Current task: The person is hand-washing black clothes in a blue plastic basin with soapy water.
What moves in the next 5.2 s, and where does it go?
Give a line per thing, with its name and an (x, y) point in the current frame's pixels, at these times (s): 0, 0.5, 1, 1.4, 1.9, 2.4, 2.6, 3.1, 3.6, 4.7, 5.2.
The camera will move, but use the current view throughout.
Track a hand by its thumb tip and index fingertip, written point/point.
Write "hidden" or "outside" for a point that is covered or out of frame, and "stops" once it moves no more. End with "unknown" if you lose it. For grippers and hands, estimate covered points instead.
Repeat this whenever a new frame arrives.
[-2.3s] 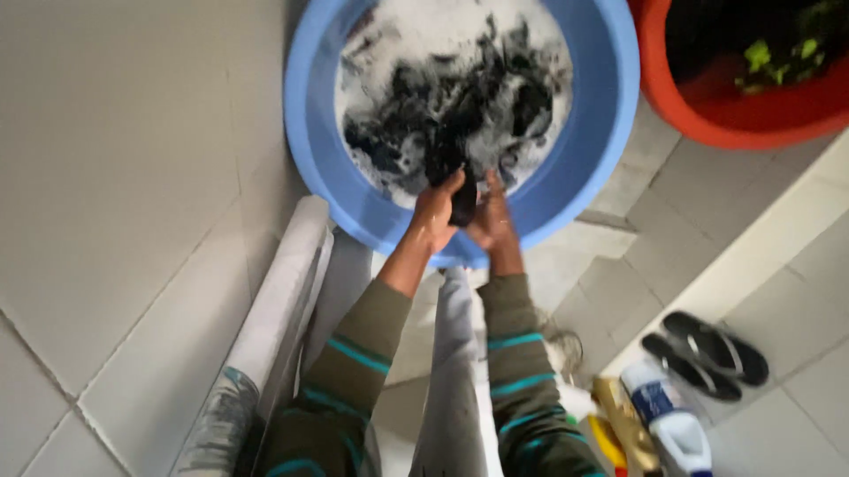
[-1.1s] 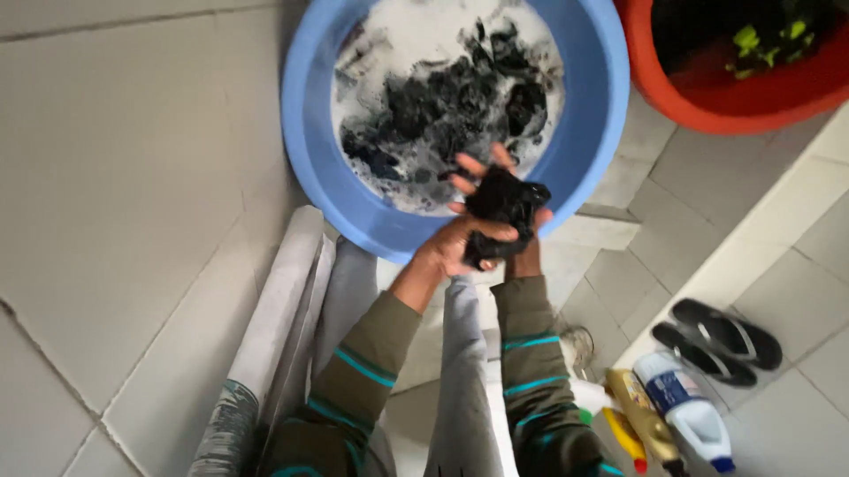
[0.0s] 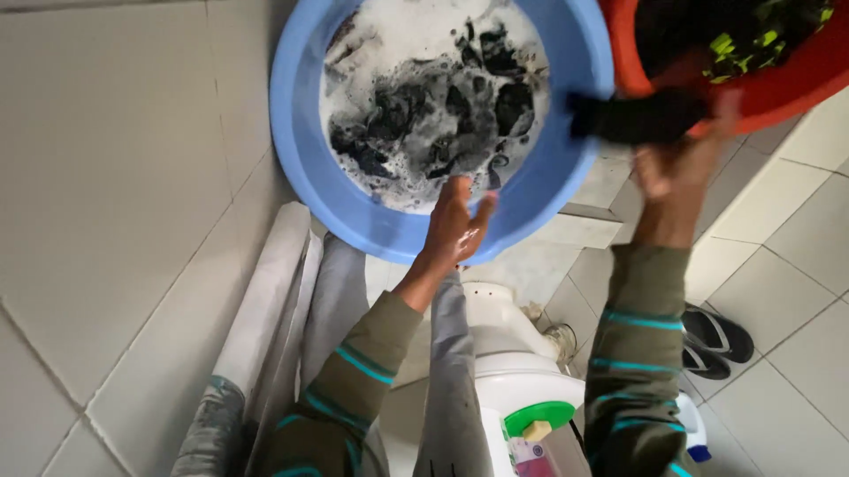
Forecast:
black underwear: hidden (465, 115) (483, 175) (471, 126) (462, 141) (461, 188) (461, 206) (458, 172) (481, 131) (486, 162) (502, 75)
left hand: (499, 204)/(469, 182) (449, 190)/(431, 181) (461, 175)/(448, 176) (473, 180)/(468, 192) (456, 176)/(456, 172) (458, 144)/(465, 146) (456, 158)/(461, 160) (418, 145)/(439, 142) (376, 144)/(367, 137) (472, 248)/(475, 216) (329, 163)/(303, 147)
right hand: (720, 99)/(664, 97) (440, 153)/(454, 119) (491, 206)/(482, 193) (483, 166)/(487, 153) (453, 140)/(462, 116) (442, 222)/(454, 206) (460, 190)/(461, 201) (488, 182)/(502, 187) (604, 136)/(598, 141) (606, 114)/(608, 96) (832, 92)/(788, 68)

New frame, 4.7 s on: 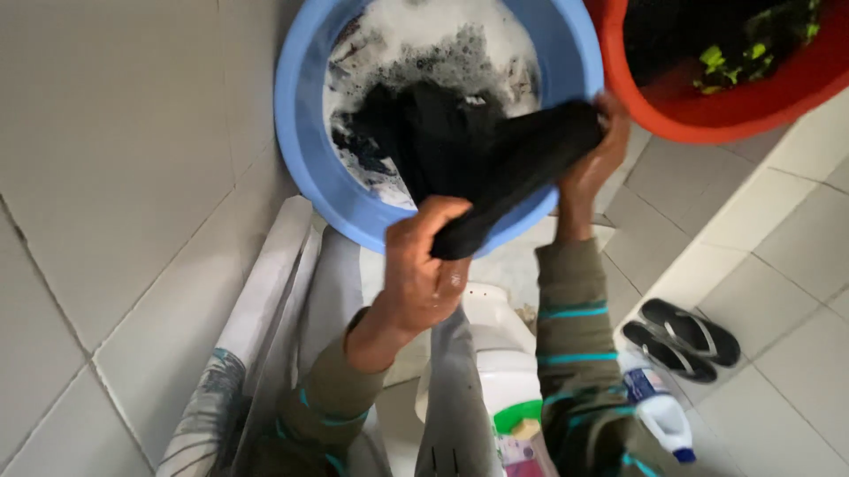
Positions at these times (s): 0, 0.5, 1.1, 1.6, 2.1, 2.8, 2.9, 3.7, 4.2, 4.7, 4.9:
black underwear: (478, 159) (492, 75) (424, 89) (400, 96) (403, 98) (441, 154) (445, 139) (454, 176) (450, 147) (447, 135) (433, 136)
left hand: (463, 237)/(466, 207) (329, 154)/(306, 137) (378, 173)/(374, 167) (420, 215)/(420, 205) (441, 165)/(446, 168) (449, 169)/(452, 176) (452, 164)/(456, 179) (429, 154)/(439, 160) (412, 149)/(420, 146) (357, 168)/(345, 166) (360, 187)/(355, 164)
right hand: (590, 117)/(592, 100) (789, 97)/(749, 74) (451, 183)/(456, 174) (424, 195)/(432, 185) (439, 151)/(449, 156) (436, 151)/(473, 119) (433, 159)/(465, 108) (474, 161)/(476, 169) (492, 151)/(493, 149) (537, 155)/(535, 137) (529, 164)/(513, 145)

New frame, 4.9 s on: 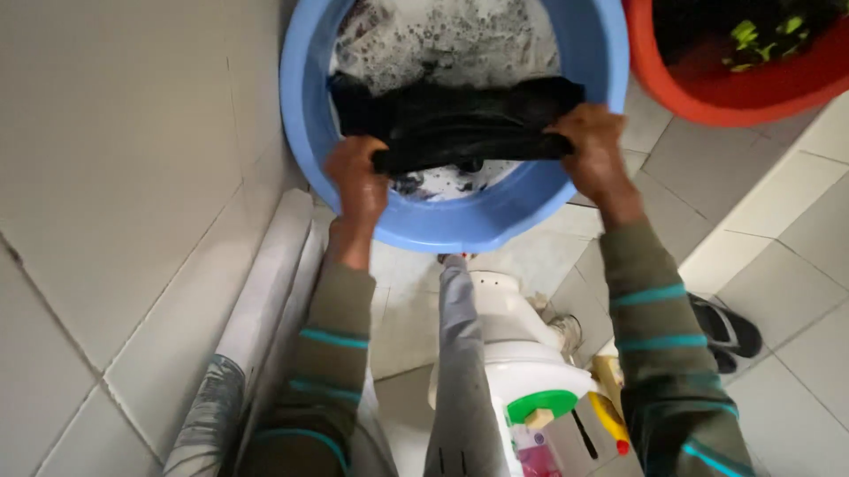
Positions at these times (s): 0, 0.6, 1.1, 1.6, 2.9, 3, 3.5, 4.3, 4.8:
black underwear: (464, 123) (439, 120) (450, 155) (470, 124) (475, 143) (476, 151) (509, 139) (512, 157) (508, 157)
left hand: (385, 175)/(381, 151) (419, 167)/(420, 153) (431, 168)/(442, 172) (461, 146)/(464, 170) (464, 136)/(470, 146) (466, 130)/(468, 154) (496, 183)/(488, 159) (491, 218)/(506, 202) (476, 212)/(473, 198)
right hand: (563, 156)/(548, 136) (448, 176)/(453, 156) (447, 182)/(469, 158) (471, 143)/(496, 106) (474, 151)/(477, 168) (486, 142)/(491, 161) (546, 166)/(543, 158) (558, 173)/(572, 159) (528, 187)/(531, 174)

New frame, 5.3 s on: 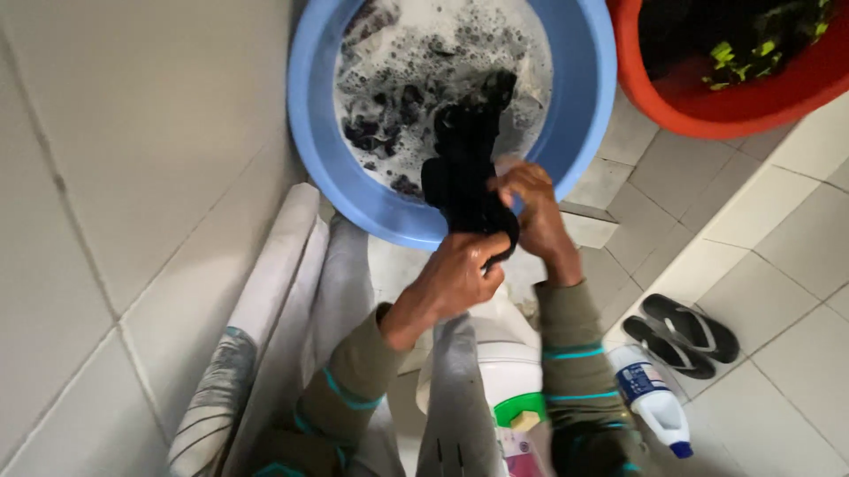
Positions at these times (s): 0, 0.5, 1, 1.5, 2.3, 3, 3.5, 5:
black underwear: (467, 172) (494, 189) (555, 163) (481, 96) (432, 103) (448, 88) (456, 132) (475, 142)
left hand: (499, 258)/(499, 247) (400, 171)/(400, 156) (320, 136)/(303, 155) (335, 118)/(326, 118) (418, 187)/(405, 173) (455, 149)/(458, 154) (461, 133)/(450, 130) (449, 140)/(430, 144)
right hand: (492, 208)/(506, 196) (591, 331)/(622, 351) (824, 230)/(812, 231) (677, 145)/(670, 131) (428, 195)/(425, 190) (458, 152)/(467, 158) (459, 176)/(475, 172) (499, 187)/(521, 150)

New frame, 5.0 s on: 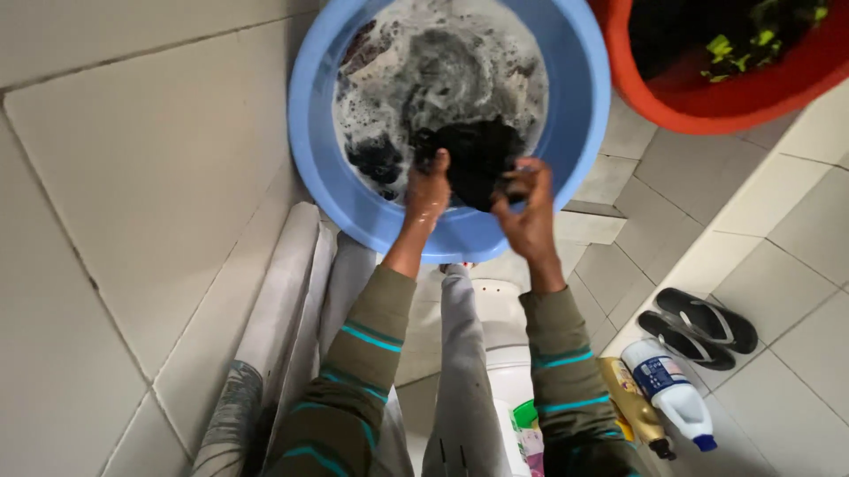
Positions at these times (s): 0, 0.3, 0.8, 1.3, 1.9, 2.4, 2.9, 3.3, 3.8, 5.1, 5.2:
black underwear: (471, 159) (457, 156) (455, 132) (442, 171) (460, 88) (437, 126) (464, 141) (457, 151) (462, 205) (471, 182) (469, 177)
left hand: (446, 157)/(428, 162) (464, 185)/(457, 169) (387, 179)/(396, 168) (400, 224)/(400, 211) (382, 65)/(381, 27) (452, 101)/(446, 106) (470, 196)/(466, 174) (442, 174)/(451, 189) (437, 162)/(458, 178) (444, 167)/(450, 186) (451, 170)/(453, 191)
right hand: (497, 203)/(516, 166) (490, 194)/(493, 149) (543, 147)/(528, 114) (494, 199)/(490, 194) (479, 68)/(480, 47) (465, 65)/(464, 86) (469, 166)/(491, 159) (449, 178)/(463, 196) (447, 218)/(458, 199) (477, 166)/(489, 160) (475, 180)/(481, 172)

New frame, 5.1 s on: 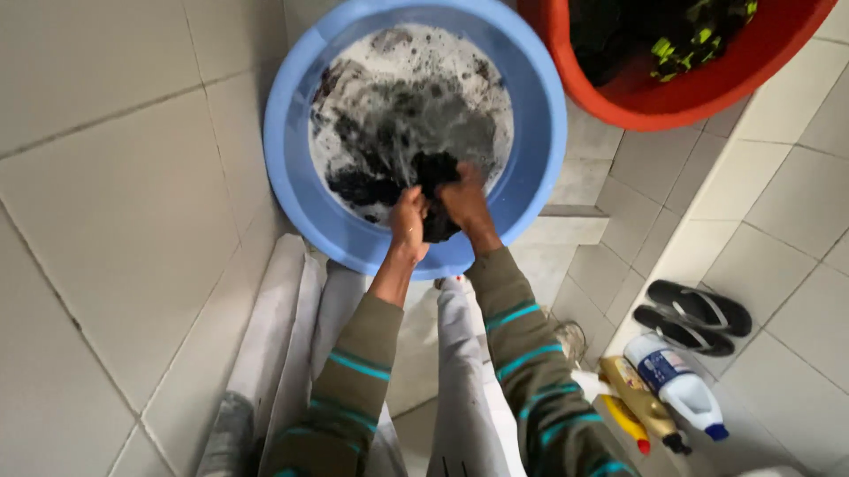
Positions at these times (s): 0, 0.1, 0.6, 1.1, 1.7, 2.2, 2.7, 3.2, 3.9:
black underwear: (436, 195) (434, 190) (446, 187) (441, 202) (435, 196) (443, 157) (431, 204) (433, 142) (398, 156)
left hand: (410, 183)/(417, 200) (418, 184)/(422, 204) (454, 217)/(455, 223) (430, 175)/(436, 172) (399, 181)/(405, 164) (375, 174)/(378, 170) (394, 244)/(384, 238) (365, 107)/(352, 112) (409, 113)/(415, 118)
right hand: (439, 179)/(451, 172) (437, 192)/(443, 185) (428, 173)/(461, 127) (414, 242)/(422, 227) (447, 204)/(464, 203) (523, 159)/(523, 156) (489, 242)/(487, 219) (468, 90)/(477, 89) (405, 102)/(406, 114)

